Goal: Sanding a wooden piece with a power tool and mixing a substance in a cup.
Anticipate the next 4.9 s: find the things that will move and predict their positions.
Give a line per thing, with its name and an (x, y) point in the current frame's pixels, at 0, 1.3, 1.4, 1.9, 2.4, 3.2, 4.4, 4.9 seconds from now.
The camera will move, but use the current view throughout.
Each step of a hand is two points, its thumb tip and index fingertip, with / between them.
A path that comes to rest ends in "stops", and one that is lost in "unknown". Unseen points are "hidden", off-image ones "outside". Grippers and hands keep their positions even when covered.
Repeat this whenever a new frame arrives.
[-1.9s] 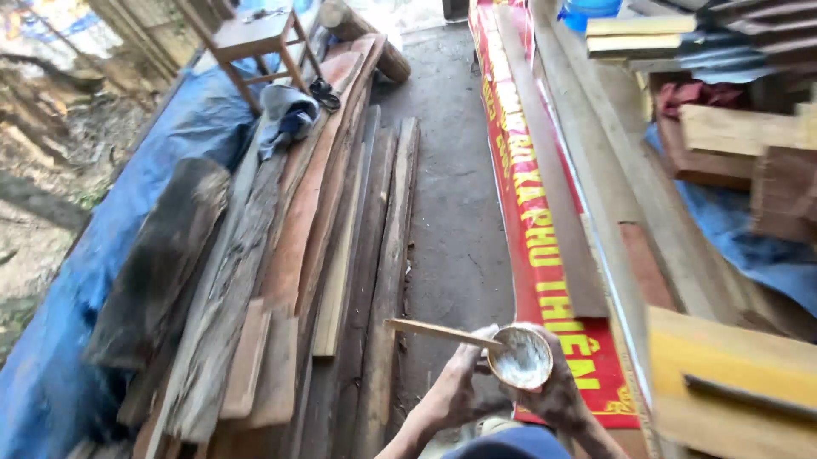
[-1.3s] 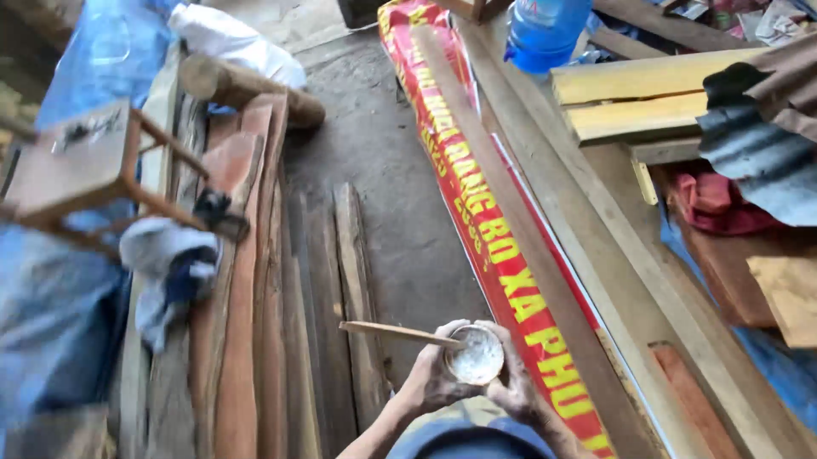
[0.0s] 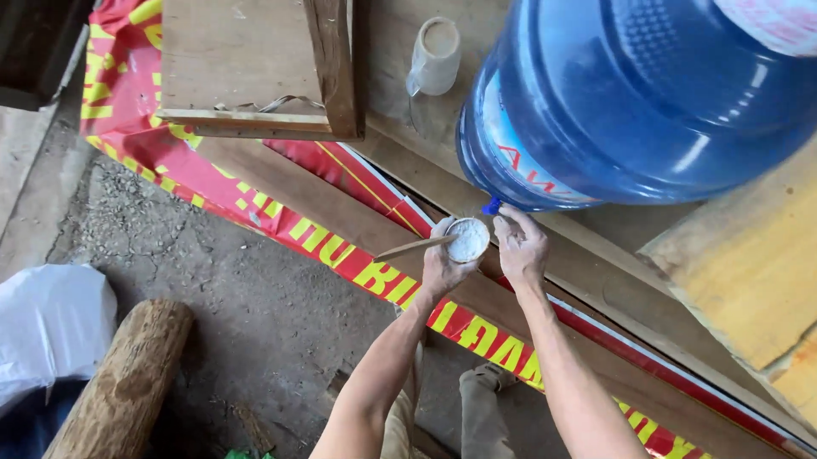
small cup of white paste: (466, 241) (480, 216) (479, 216) (479, 217) (479, 217) (480, 215) outside outside
wooden stirring stick: (415, 246) (433, 224) (433, 223) (432, 225) (431, 226) (433, 223) outside outside
left hand: (484, 261)/(454, 220) (497, 236)/(468, 195) (496, 235)/(469, 195) (495, 236)/(467, 197) (496, 237)/(466, 196) (495, 234)/(468, 194) outside outside
right hand: (502, 220)/(503, 212) (501, 210)/(501, 207) (501, 210)/(501, 207) (500, 211)/(500, 210) (499, 212)/(500, 210) (501, 214)/(502, 211) outside outside

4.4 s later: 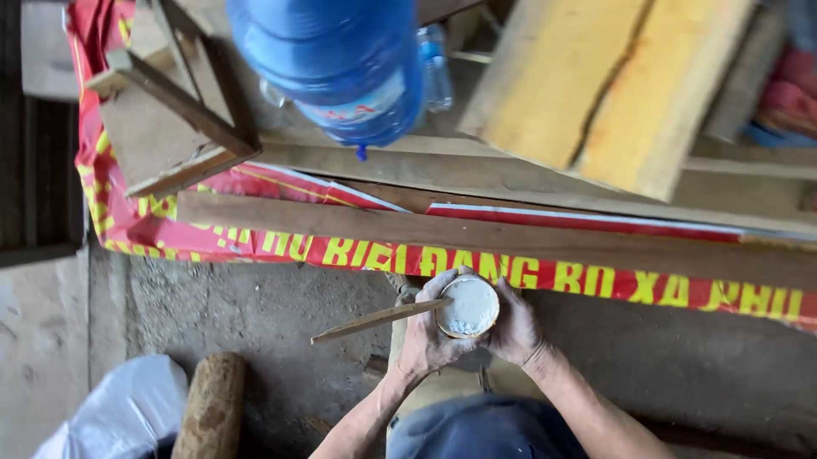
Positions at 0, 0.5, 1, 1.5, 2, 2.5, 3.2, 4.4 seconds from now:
small cup of white paste: (466, 306) (590, 403) outside outside outside outside outside outside
wooden stirring stick: (382, 319) (577, 430) outside outside outside outside outside outside
left hand: (484, 337)/(451, 276) outside/(630, 435) outside outside outside outside outside outside
right hand: (500, 279)/(462, 273) (647, 414)/(599, 366) outside/(638, 447) outside/(647, 453) outside/(659, 453) outside/(650, 437) outside/(646, 439) outside/(652, 449)

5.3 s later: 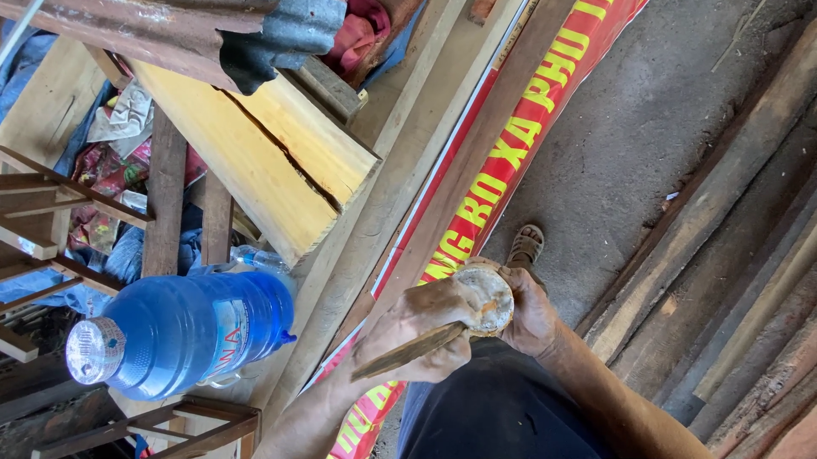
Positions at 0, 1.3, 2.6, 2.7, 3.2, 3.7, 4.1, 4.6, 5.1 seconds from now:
small cup of white paste: (481, 300) (492, 305) (499, 288) (501, 283) (499, 276) stops
wooden stirring stick: (419, 347) (437, 336) (427, 338) (430, 337) (444, 343) (434, 340) (462, 339) (442, 339) (465, 338)
left hand: (457, 325)/(461, 334) (468, 320)/(489, 314) (482, 305)/(480, 317) (495, 312)/(487, 313) (487, 326)/(490, 299) (473, 313)/(479, 287) (507, 302)/(505, 293) (489, 306)/(480, 291) (505, 303)/(497, 294)
right hand: (501, 276)/(466, 265) (507, 278)/(472, 269) (529, 261)/(483, 256) (535, 248)/(486, 250) (535, 264)/(500, 241) (536, 246)/(493, 234) (529, 254)/(489, 244) stops

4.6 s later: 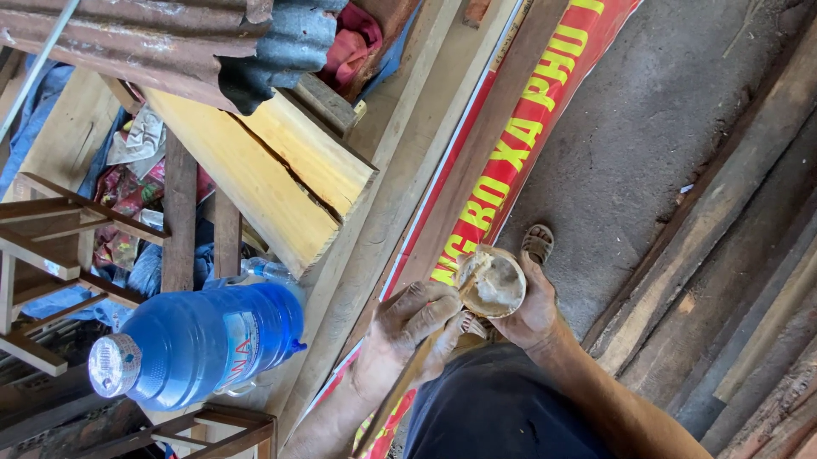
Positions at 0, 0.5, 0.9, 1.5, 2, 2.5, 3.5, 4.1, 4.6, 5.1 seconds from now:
small cup of white paste: (492, 282) (489, 280) (489, 282) (484, 276) (476, 282) (482, 281) (484, 294) (484, 292) (481, 293) (469, 290)
wooden stirring stick: (419, 356) (445, 353) (429, 355) (423, 355) (421, 349) (417, 353) (405, 321) (398, 318) (414, 326) (377, 353)
left hand: (466, 320)/(454, 307) (485, 316)/(475, 308) (472, 314)/(467, 303) (466, 322)/(452, 308) (467, 320)/(453, 299) (462, 317)/(452, 303) (459, 307)/(451, 298) (458, 302)/(457, 306) (462, 313)/(465, 314) (419, 327)/(423, 319)
right hand: (523, 253)/(479, 250) (519, 257)/(479, 250) (518, 257)/(478, 252) (515, 254)/(480, 246) (506, 262)/(470, 253) (512, 259)/(476, 248) (508, 269)/(474, 263) (504, 266)/(474, 256) (503, 266)/(467, 261) (495, 261)/(455, 259)

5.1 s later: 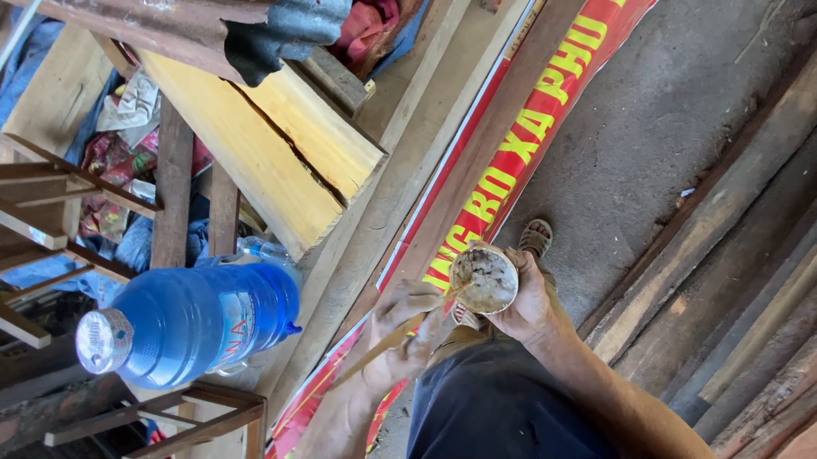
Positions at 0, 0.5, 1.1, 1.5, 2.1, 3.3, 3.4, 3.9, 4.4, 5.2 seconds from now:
small cup of white paste: (484, 280) (397, 308) (345, 358) (323, 331) (316, 322) (317, 321) (318, 322) (345, 350) (406, 333) (505, 288)
wooden stirring stick: (393, 340) (348, 408) (351, 413) (336, 369) (330, 359) (331, 357) (332, 359) (338, 412) (334, 428) (453, 355)
left hand: (437, 317)/(442, 308) (369, 337)/(358, 307) (342, 369)/(332, 360) (320, 340)/(313, 335) (313, 331)/(307, 325) (314, 329)/(307, 324) (315, 330)/(308, 325) (325, 371)/(320, 356) (346, 377)/(342, 368) (486, 307)/(480, 310)
right hand: (513, 253)/(471, 248) (407, 275)/(393, 282) (331, 330)/(335, 323) (302, 322)/(302, 318) (298, 323)/(301, 324) (292, 326)/(295, 329) (292, 330)/(294, 330) (338, 328)/(352, 334) (393, 305)/(390, 327) (512, 249)/(485, 267)

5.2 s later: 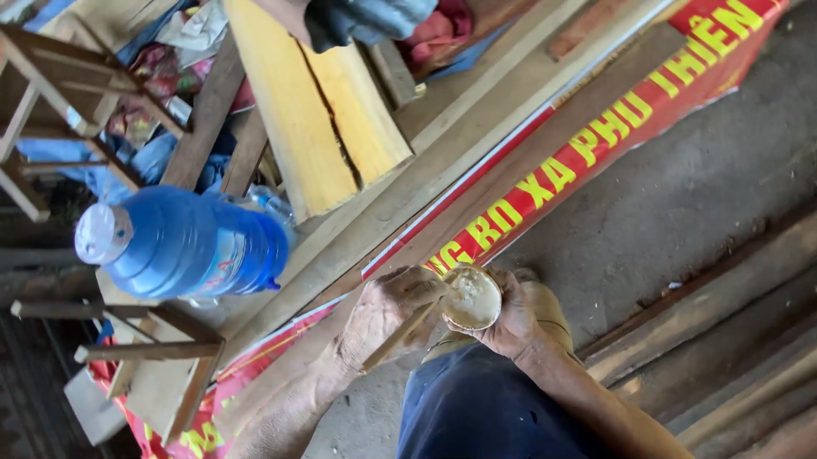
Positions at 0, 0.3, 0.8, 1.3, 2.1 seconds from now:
small cup of white paste: (470, 298) (491, 290) (505, 280) (510, 279) (500, 283)
wooden stirring stick: (405, 330) (428, 308) (468, 280) (475, 269) (473, 271)
left hand: (445, 300)/(440, 301) (466, 291)/(465, 297) (521, 267)/(518, 277) (532, 255)/(531, 267) (519, 260)/(516, 259)
right hand: (487, 267)/(459, 275) (513, 262)/(483, 265) (528, 255)/(500, 255) (532, 256)/(503, 255) (518, 257)/(496, 258)

